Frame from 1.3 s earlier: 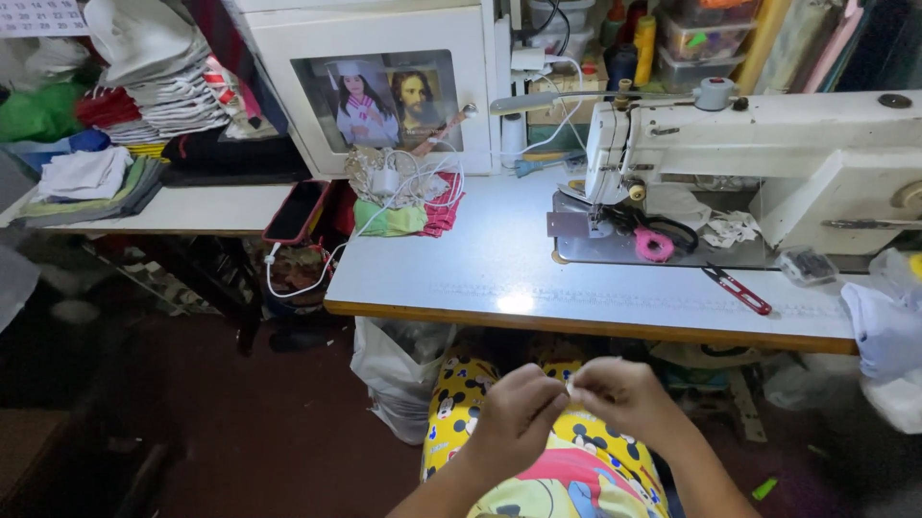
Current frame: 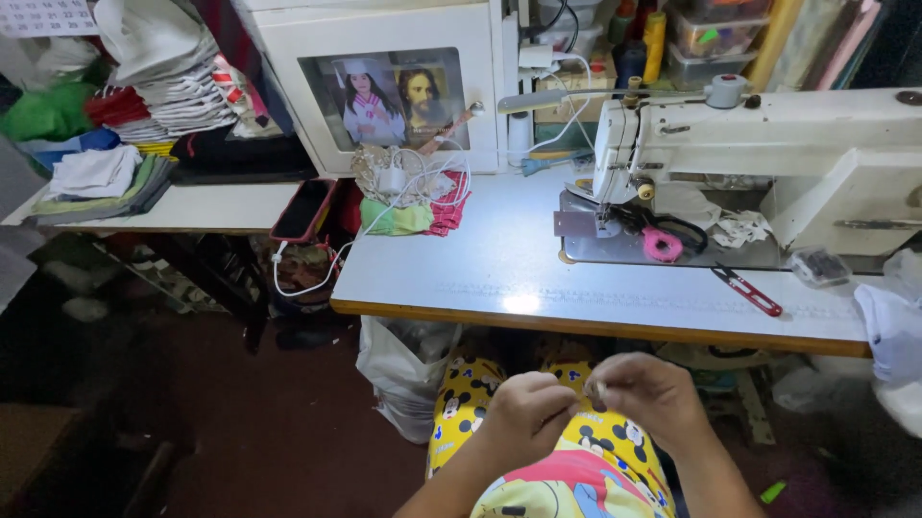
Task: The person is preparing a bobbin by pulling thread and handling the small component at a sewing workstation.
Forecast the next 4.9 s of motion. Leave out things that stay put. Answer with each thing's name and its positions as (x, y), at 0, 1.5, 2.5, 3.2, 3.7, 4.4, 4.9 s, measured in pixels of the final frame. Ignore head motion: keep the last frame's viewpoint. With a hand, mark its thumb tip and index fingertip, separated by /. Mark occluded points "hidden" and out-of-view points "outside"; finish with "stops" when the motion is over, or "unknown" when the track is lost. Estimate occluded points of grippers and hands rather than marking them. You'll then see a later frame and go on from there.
small metal bobbin: (594, 391) (585, 374) (575, 430) (582, 399) (585, 438) (585, 443) (595, 411)
right hand: (598, 403)/(597, 392) (592, 383)/(587, 381) (577, 418)/(580, 419) (588, 394)/(589, 388) (584, 442)/(586, 442) (583, 437)/(587, 440) (590, 429)/(587, 426)

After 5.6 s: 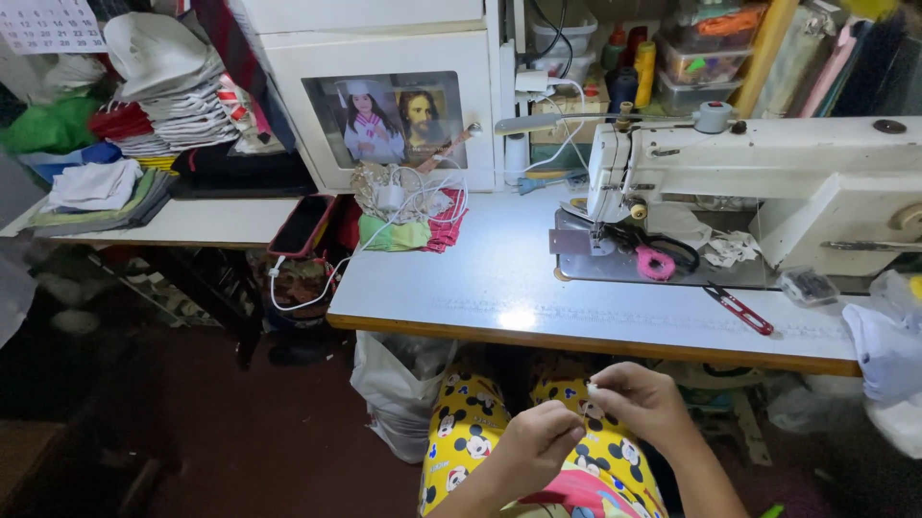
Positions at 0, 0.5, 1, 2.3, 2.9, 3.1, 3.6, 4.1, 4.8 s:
small metal bobbin: (592, 388) (586, 389) (582, 382) (844, 310) (561, 371) (556, 389) (556, 398) (563, 447) (560, 430)
strand of white thread: (588, 407) (581, 408) (578, 403) hidden (529, 349) (539, 366) hidden hidden hidden
left hand: (581, 429)/(577, 438) (580, 429)/(578, 436) (577, 425)/(574, 436) (421, 341)/(426, 349) (386, 398)/(379, 360) (515, 391)/(521, 345) (548, 409)/(547, 415) (547, 411)/(546, 420) (553, 425)/(552, 433)
right hand: (598, 396)/(595, 388) (590, 391)/(590, 385) (586, 386)/(586, 379) (921, 305)/outside (565, 379)/(564, 371) (559, 395)/(558, 388) (566, 395)/(565, 390) (562, 445)/(563, 445) (567, 425)/(565, 420)

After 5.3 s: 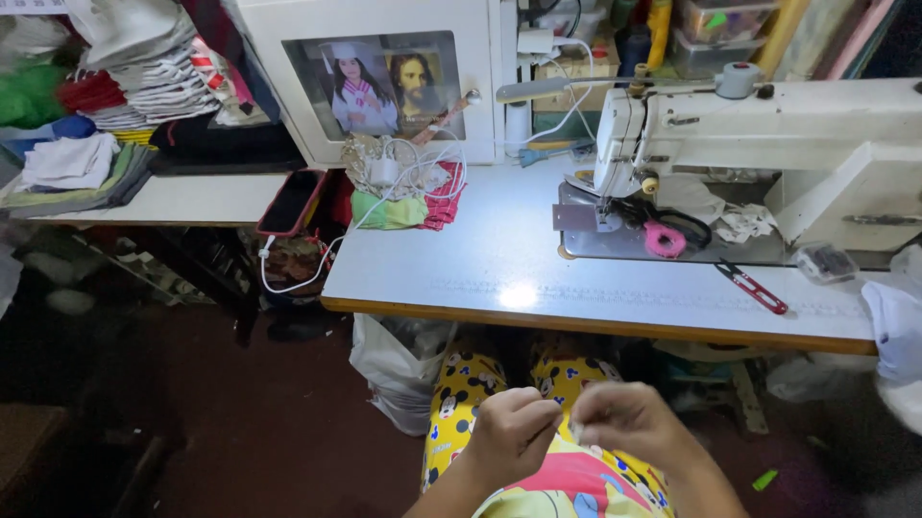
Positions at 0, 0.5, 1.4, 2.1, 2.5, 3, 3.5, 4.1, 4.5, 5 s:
small metal bobbin: (576, 429) (576, 386) (568, 423) (575, 390) (575, 387) (565, 421) (578, 452) (576, 393) (572, 391) (616, 461)
strand of white thread: hidden (570, 401) hidden hidden hidden hidden hidden (571, 405) (567, 403) (579, 446)
left hand: (559, 414)/(557, 419) (561, 419)/(553, 433) (557, 414)/(545, 434) (564, 423)/(557, 440) (564, 424)/(554, 441) (559, 418)/(564, 424) (554, 414)/(543, 432) (563, 420)/(550, 440) (567, 417)/(554, 435) (557, 424)/(556, 429)
right hand: (572, 445)/(574, 441) (583, 393)/(583, 387) (576, 419)/(573, 420) (578, 401)/(579, 396) (577, 400)/(581, 400) (572, 409)/(572, 406) (573, 445)/(578, 447) (580, 398)/(582, 392) (572, 400)/(574, 393) (610, 457)/(603, 451)

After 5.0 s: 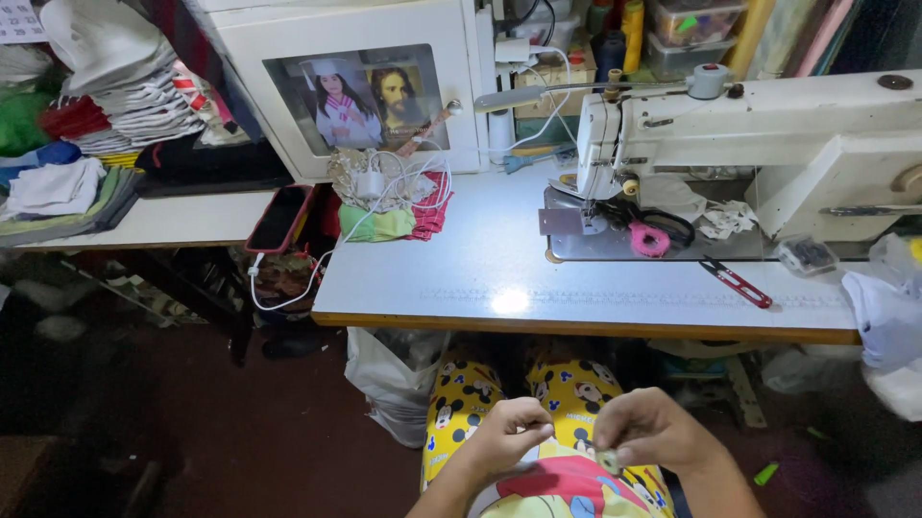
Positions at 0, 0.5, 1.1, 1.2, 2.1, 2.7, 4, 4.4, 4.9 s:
small metal bobbin: (609, 460) (845, 497) (892, 440) (863, 433) outside outside (667, 448) (600, 405) (587, 382)
strand of white thread: (573, 448) (626, 421) (507, 426) (507, 420) (703, 515) (706, 514) (332, 405) (444, 400) (583, 394)
left hand: (551, 426)/(550, 432) (453, 365)/(457, 380) (114, 426)/(132, 411) (141, 420)/(161, 414) (508, 412)/(505, 403) (517, 386)/(521, 394) (136, 495)/(107, 481) (499, 383)/(502, 358) (579, 401)/(583, 405)
right hand: (603, 457)/(597, 451) (859, 490)/(830, 474) (894, 442)/(875, 411) (863, 433)/(844, 406) outside/(775, 511) (800, 512)/(772, 505) (692, 456)/(671, 439) (611, 409)/(605, 398) (592, 388)/(593, 383)

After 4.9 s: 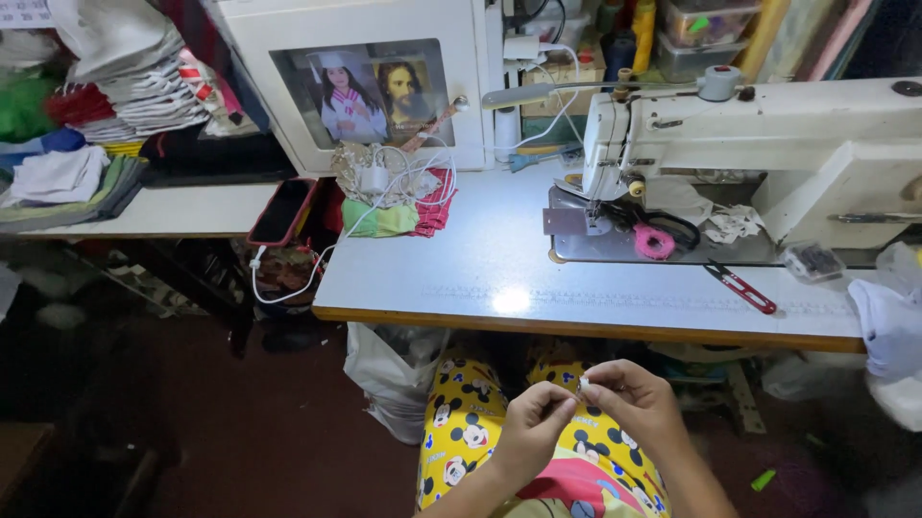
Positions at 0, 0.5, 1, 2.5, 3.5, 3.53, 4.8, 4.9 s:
small metal bobbin: (583, 383) (568, 440) (578, 444) (572, 452) (580, 407) (576, 404) (567, 410) (570, 450)
strand of white thread: (579, 394) hidden hidden hidden (572, 421) (571, 419) hidden hidden
left hand: (575, 402)/(579, 405) (553, 400)/(551, 410) (559, 415)/(558, 428) (555, 424)/(548, 441) (563, 437)/(561, 449) (561, 435)/(559, 449) (560, 433)/(559, 445) (554, 421)/(542, 443)
right hand: (588, 389)/(590, 384) (570, 437)/(569, 436) (574, 444)/(574, 440) (571, 442)/(569, 443) (585, 415)/(582, 414) (582, 414)/(580, 413) (577, 403)/(577, 401) (568, 442)/(571, 445)

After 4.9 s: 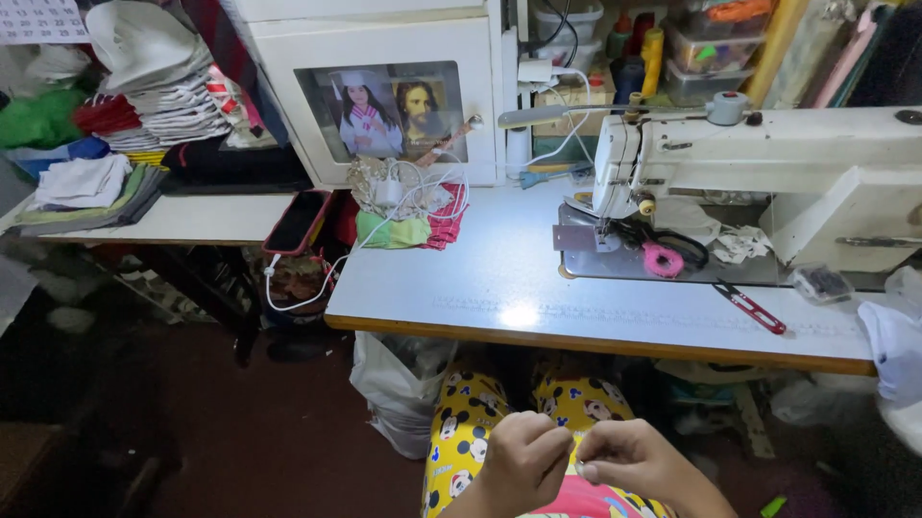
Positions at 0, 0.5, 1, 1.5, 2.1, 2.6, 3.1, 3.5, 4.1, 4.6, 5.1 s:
small metal bobbin: (581, 468) (589, 451) (582, 415) (579, 417) (589, 488) (616, 448) (608, 434) (607, 438) (597, 477) (614, 435) (589, 461)
left hand: (566, 437)/(553, 458) (565, 441)/(554, 460) (572, 454)/(569, 470) (578, 459)/(560, 479) (585, 443)/(565, 462) (606, 465)/(585, 480) (604, 472)/(589, 499) (607, 470)/(587, 494) (577, 433)/(553, 462) (603, 463)/(587, 479) (594, 439)/(569, 464)
right hand: (578, 459)/(581, 462) (583, 456)/(584, 453) (583, 426)/(585, 419) (583, 420)/(585, 421) (592, 484)/(592, 485) (610, 456)/(610, 451) (614, 440)/(613, 439) (620, 438)/(618, 438) (597, 469)/(596, 469) (612, 447)/(613, 446) (602, 454)/(600, 446)

